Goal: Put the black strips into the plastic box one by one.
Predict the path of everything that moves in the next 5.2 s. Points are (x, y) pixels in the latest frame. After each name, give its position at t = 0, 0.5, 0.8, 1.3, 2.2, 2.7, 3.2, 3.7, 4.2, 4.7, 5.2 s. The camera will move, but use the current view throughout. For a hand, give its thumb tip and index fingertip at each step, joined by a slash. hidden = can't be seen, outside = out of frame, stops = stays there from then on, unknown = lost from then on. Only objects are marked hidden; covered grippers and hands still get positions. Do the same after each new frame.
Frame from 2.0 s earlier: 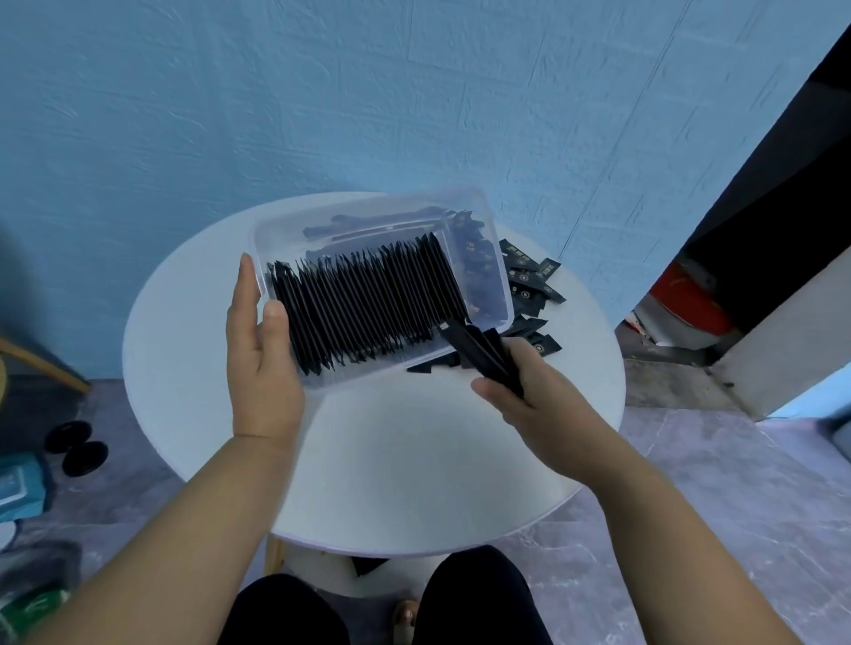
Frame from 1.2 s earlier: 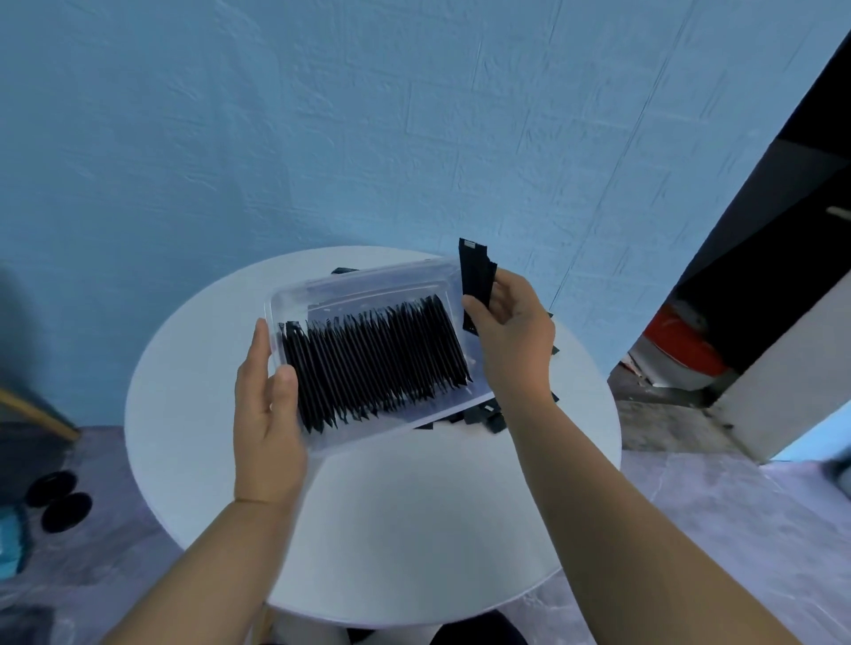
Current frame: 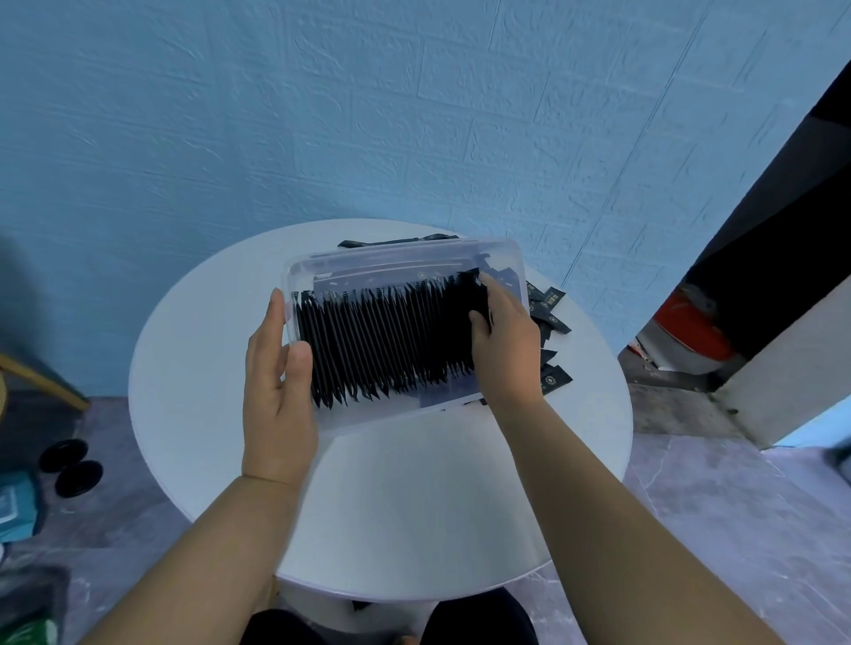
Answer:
clear plastic box: (402, 334) (410, 334) (410, 337) (409, 335) (365, 309) (373, 315) (393, 323) stops
bunch of black strips: hidden hidden hidden hidden hidden (505, 412) (526, 419) (538, 423) (563, 337) (367, 345) hidden
left hand: (298, 343)/(278, 294) (309, 348)/(287, 295) (309, 345)/(288, 297) (306, 349)/(284, 299) (254, 335)/(224, 291) (261, 333)/(237, 293) (278, 339)/(258, 293) (281, 337)/(259, 294) stops
right hand: (479, 309)/(483, 267) (481, 311)/(490, 285) (494, 314)/(489, 290) (440, 336)/(479, 291) (544, 348)/(536, 330) (478, 424)/(469, 386) (513, 422)/(523, 378) (517, 421)/(545, 391) (550, 337)/(548, 333) (368, 346)/(358, 315) (433, 271)/(429, 267)

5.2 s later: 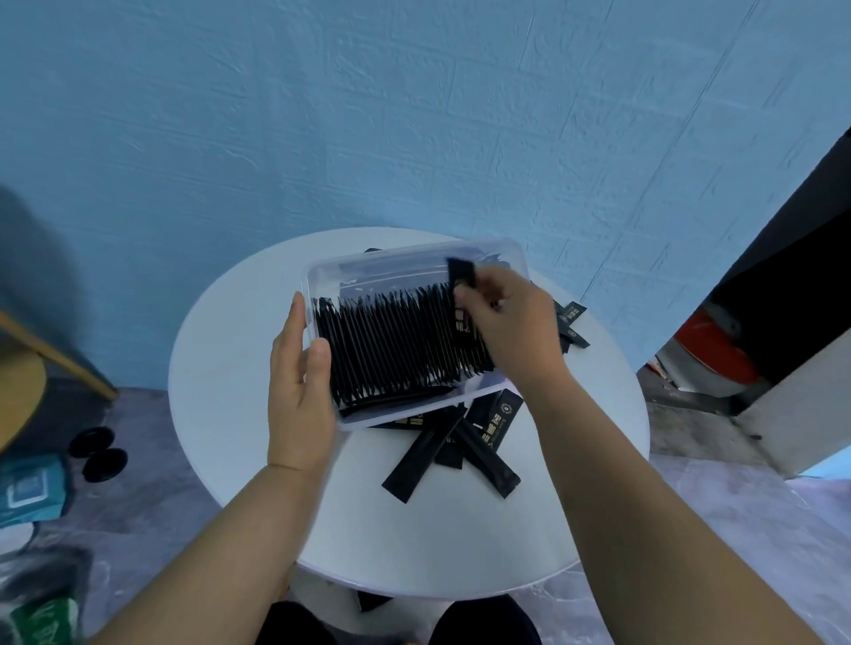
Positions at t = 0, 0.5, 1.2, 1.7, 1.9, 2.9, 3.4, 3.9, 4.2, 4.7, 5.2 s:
clear plastic box: (415, 332) (419, 337) (426, 338) stops
black strip sachet: (463, 303) (482, 276) (456, 329) hidden hidden hidden hidden hidden hidden hidden hidden
black strip sachet: hidden hidden hidden hidden (402, 398) (469, 289) (460, 332) (458, 336) hidden hidden hidden
black strip sachet: hidden hidden hidden hidden hidden (398, 403) (398, 403) (398, 403) (390, 409) (440, 355) (480, 277)
right hand: (458, 282)/(454, 278) (487, 260)/(497, 268) (453, 317)/(462, 313) (420, 363)/(417, 351) (414, 395)/(404, 377) (470, 302)/(472, 314) (459, 327)/(463, 336) (450, 321)/(457, 328) (401, 399)/(394, 389) (440, 359)/(441, 356) (474, 280)/(480, 291)

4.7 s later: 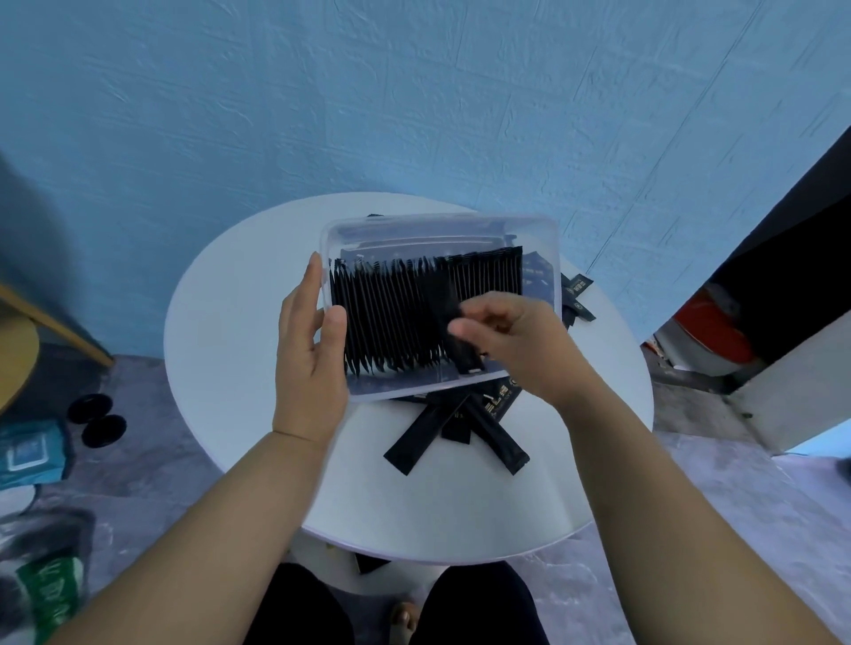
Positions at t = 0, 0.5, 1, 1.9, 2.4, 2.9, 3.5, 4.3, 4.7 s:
clear plastic box: (439, 305) (438, 304) (440, 305) (418, 288) (404, 287) (424, 295) stops
black strip sachet: (449, 319) (493, 239) (464, 309) hidden hidden hidden hidden hidden hidden
bunch of black strips: hidden hidden hidden (450, 413) (483, 419) (517, 414) (477, 424) (479, 424) (489, 459)
left hand: (335, 309)/(310, 258) (335, 310)/(311, 258) (336, 310)/(308, 258) (307, 300)/(282, 257) (293, 297)/(267, 259) (316, 304)/(294, 261) stops
right hand: (448, 325)/(449, 321) (485, 244)/(491, 255) (460, 305)/(475, 307) (473, 406)/(470, 398) (467, 466)/(453, 413) (529, 425)/(538, 402) (474, 440)/(470, 415) (469, 441)/(468, 426) (472, 494)/(471, 433)

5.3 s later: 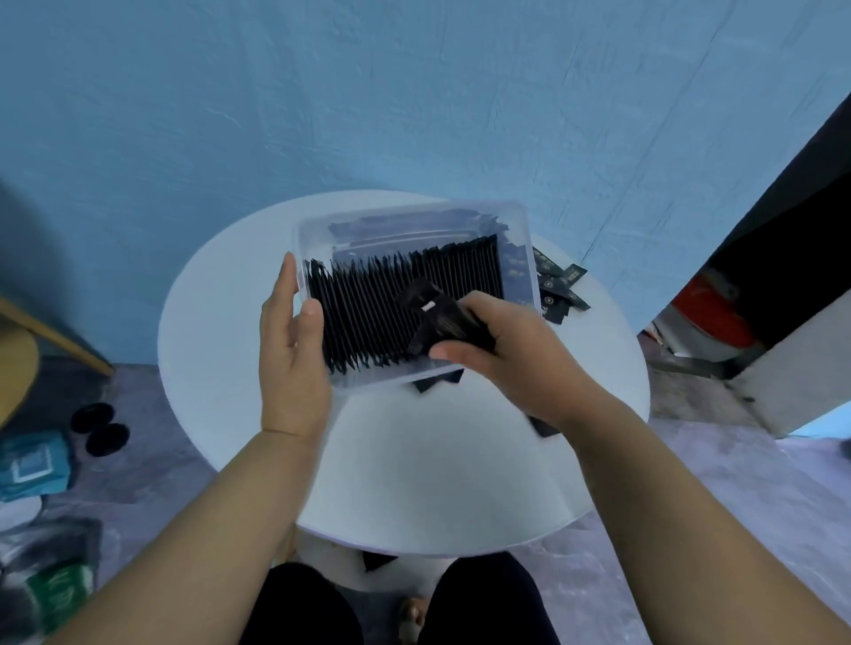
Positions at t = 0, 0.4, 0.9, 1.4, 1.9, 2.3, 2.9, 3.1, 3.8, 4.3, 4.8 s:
bunch of black strips: (449, 321) (405, 355) hidden hidden hidden hidden hidden hidden hidden hidden hidden
black strip sachet: hidden hidden (426, 347) (487, 211) (464, 248) (457, 295) hidden hidden hidden hidden hidden
black strip sachet: hidden hidden hidden hidden hidden hidden hidden (412, 364) (429, 285) (491, 223) (469, 275)
right hand: (428, 348)/(449, 338) (394, 360)/(395, 339) (427, 346)/(414, 344) (491, 208)/(502, 216) (464, 252)/(471, 258) (454, 289)/(463, 284) (422, 345)/(419, 341) (423, 372)/(415, 350) (460, 306)/(446, 269) (481, 245)/(488, 247) (465, 300)/(468, 299)

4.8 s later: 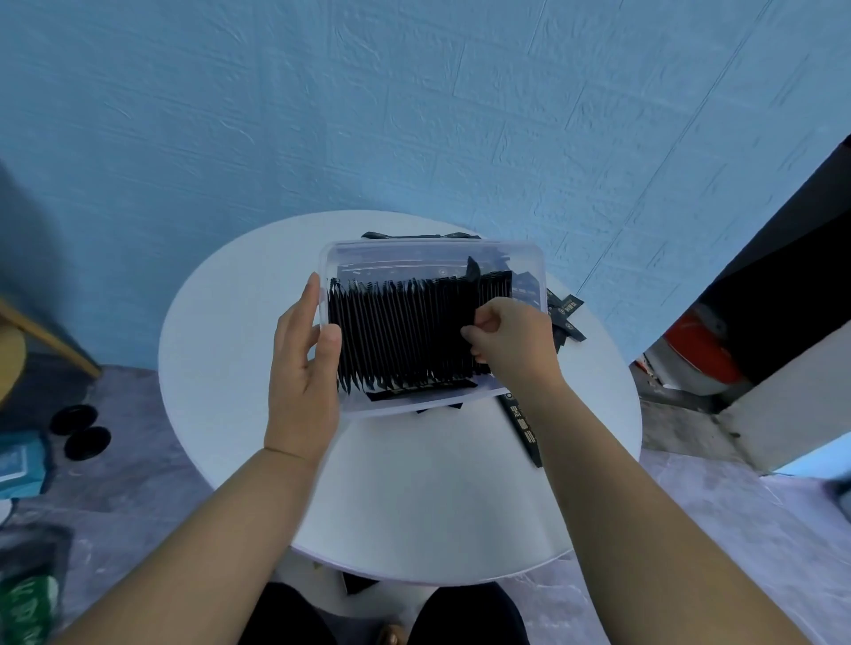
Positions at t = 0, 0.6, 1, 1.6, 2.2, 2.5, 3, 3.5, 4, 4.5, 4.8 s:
black strip sachet: (472, 303) (466, 325) hidden hidden hidden hidden hidden hidden hidden hidden hidden
black strip sachet: (420, 391) (420, 391) (420, 391) (442, 389) (507, 258) (492, 274) (466, 324) (466, 326) hidden hidden hidden
left hand: (331, 327)/(307, 278) (333, 330)/(306, 281) (332, 329)/(309, 281) (334, 329)/(313, 280) (334, 329)/(320, 282) (335, 329)/(322, 281) (336, 330)/(321, 282) (336, 331)/(321, 283) (335, 331)/(316, 282) (340, 330)/(324, 281) (344, 330)/(332, 284)
right hand: (467, 327)/(470, 326) (462, 319)/(471, 321) (452, 327)/(447, 326) (445, 393)/(429, 385) (504, 256)/(518, 275) (485, 277)/(498, 293) (459, 323)/(477, 324) (460, 321)/(474, 326) (458, 330)/(468, 298) (401, 373)/(424, 311) (433, 347)/(476, 301)

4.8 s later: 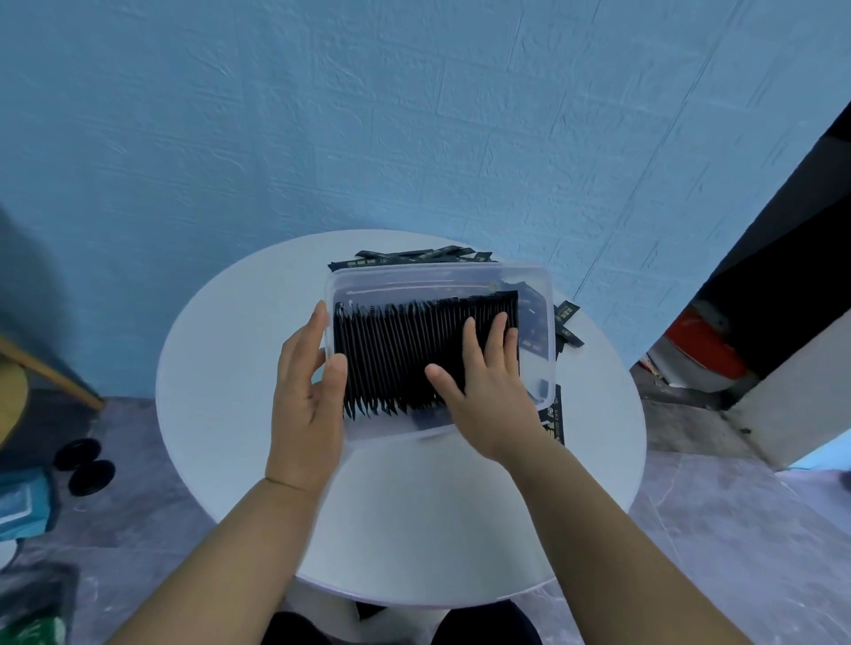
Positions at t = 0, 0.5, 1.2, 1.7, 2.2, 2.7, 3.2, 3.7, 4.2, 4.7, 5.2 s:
clear plastic box: (439, 351) (436, 349) (429, 341) (384, 322) (408, 336) (399, 328) (394, 325) (396, 329) (362, 315) (380, 322) (384, 320)
bunch of black strips: hidden hidden (549, 421) (520, 417) (534, 423) (518, 422) (540, 445) (515, 451) (522, 458) (467, 447) (438, 434)
left hand: (337, 352)/(323, 308) (333, 355)/(312, 305) (322, 348)/(303, 305) (276, 344)/(253, 307) (303, 344)/(283, 305) (293, 343)/(272, 306) (288, 343)/(259, 306) (294, 348)/(264, 308) (260, 346)/(223, 313) (280, 345)/(250, 310) (282, 343)/(253, 306)
right hand: (429, 363)/(470, 315) (441, 368)/(472, 311) (420, 400)/(411, 359) (492, 453)/(502, 399) (529, 422)/(544, 399) (504, 424)/(523, 397) (535, 444)/(566, 455) (506, 465)/(532, 471) (527, 476)/(525, 449) (454, 468)/(457, 428) (434, 446)/(434, 393)

